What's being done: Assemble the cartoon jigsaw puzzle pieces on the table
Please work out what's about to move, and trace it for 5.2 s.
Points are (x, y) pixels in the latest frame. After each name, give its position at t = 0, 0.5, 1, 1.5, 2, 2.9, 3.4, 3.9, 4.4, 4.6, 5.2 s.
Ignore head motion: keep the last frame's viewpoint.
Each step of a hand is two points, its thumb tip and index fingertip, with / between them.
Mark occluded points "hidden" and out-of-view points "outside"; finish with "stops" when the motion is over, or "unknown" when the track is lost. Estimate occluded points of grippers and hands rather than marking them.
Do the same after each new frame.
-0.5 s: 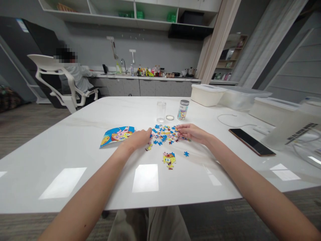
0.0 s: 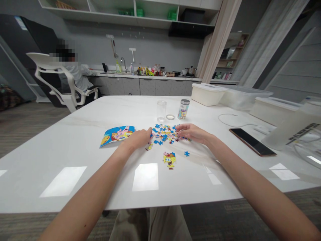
left hand: (149, 136)/(149, 134) (150, 136)/(150, 134) (149, 136)/(149, 134) (149, 137)/(150, 134) (150, 137)/(150, 134) (150, 137)/(151, 134) (151, 134)/(150, 134) (155, 136)/(154, 137) (159, 132)/(155, 132) (157, 132)/(154, 130) (156, 130)/(154, 129)

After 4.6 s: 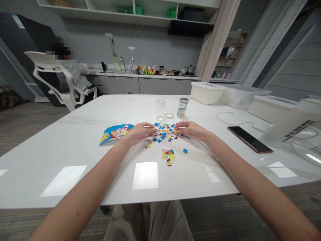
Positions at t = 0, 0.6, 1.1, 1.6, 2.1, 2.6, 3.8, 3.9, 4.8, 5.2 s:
right hand: (178, 134)/(177, 126) (179, 131)/(178, 126) (183, 128)/(177, 128) (182, 128)/(178, 128) (182, 128)/(178, 128) (182, 129)/(178, 129) (182, 130)/(178, 130) (181, 132)/(178, 131) (179, 133)/(177, 132) (177, 128)/(176, 128)

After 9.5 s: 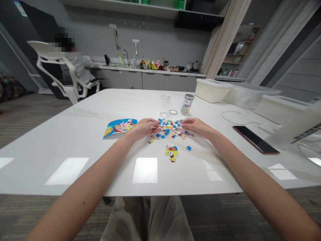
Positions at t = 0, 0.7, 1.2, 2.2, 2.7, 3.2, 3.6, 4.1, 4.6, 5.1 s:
left hand: (160, 123)/(158, 124) (158, 128)/(160, 125) (161, 126)/(159, 125) (161, 126)/(157, 123) (160, 125)/(157, 123) (161, 126)/(158, 124) (160, 126)/(158, 125) (160, 129)/(157, 124) (162, 128)/(158, 124) (161, 132)/(159, 126)
right hand: (180, 127)/(181, 124) (187, 139)/(183, 138) (185, 138)/(184, 138) (189, 124)/(185, 125) (188, 125)/(184, 125) (187, 126)/(184, 126) (186, 127)/(184, 127) (187, 128)/(184, 128) (185, 128)/(180, 127) (185, 127)/(179, 125)

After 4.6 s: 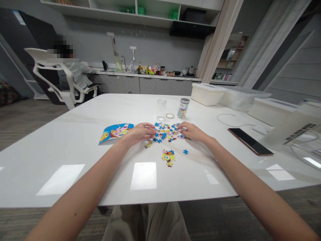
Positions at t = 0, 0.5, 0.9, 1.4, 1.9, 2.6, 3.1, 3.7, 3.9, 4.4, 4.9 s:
right hand: (182, 132)/(177, 131) (182, 131)/(176, 129) (183, 131)/(179, 130) (183, 130)/(180, 130) (183, 130)/(180, 130) (183, 130)/(180, 130) (184, 130)/(183, 130) (184, 133)/(183, 133) stops

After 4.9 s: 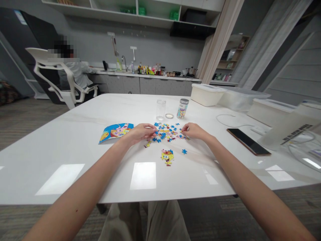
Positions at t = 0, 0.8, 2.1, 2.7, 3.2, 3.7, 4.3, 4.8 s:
right hand: (183, 133)/(182, 133) (177, 131)/(176, 130) (177, 131)/(176, 127) (177, 131)/(176, 128) (178, 134)/(176, 129) (178, 133)/(175, 128) stops

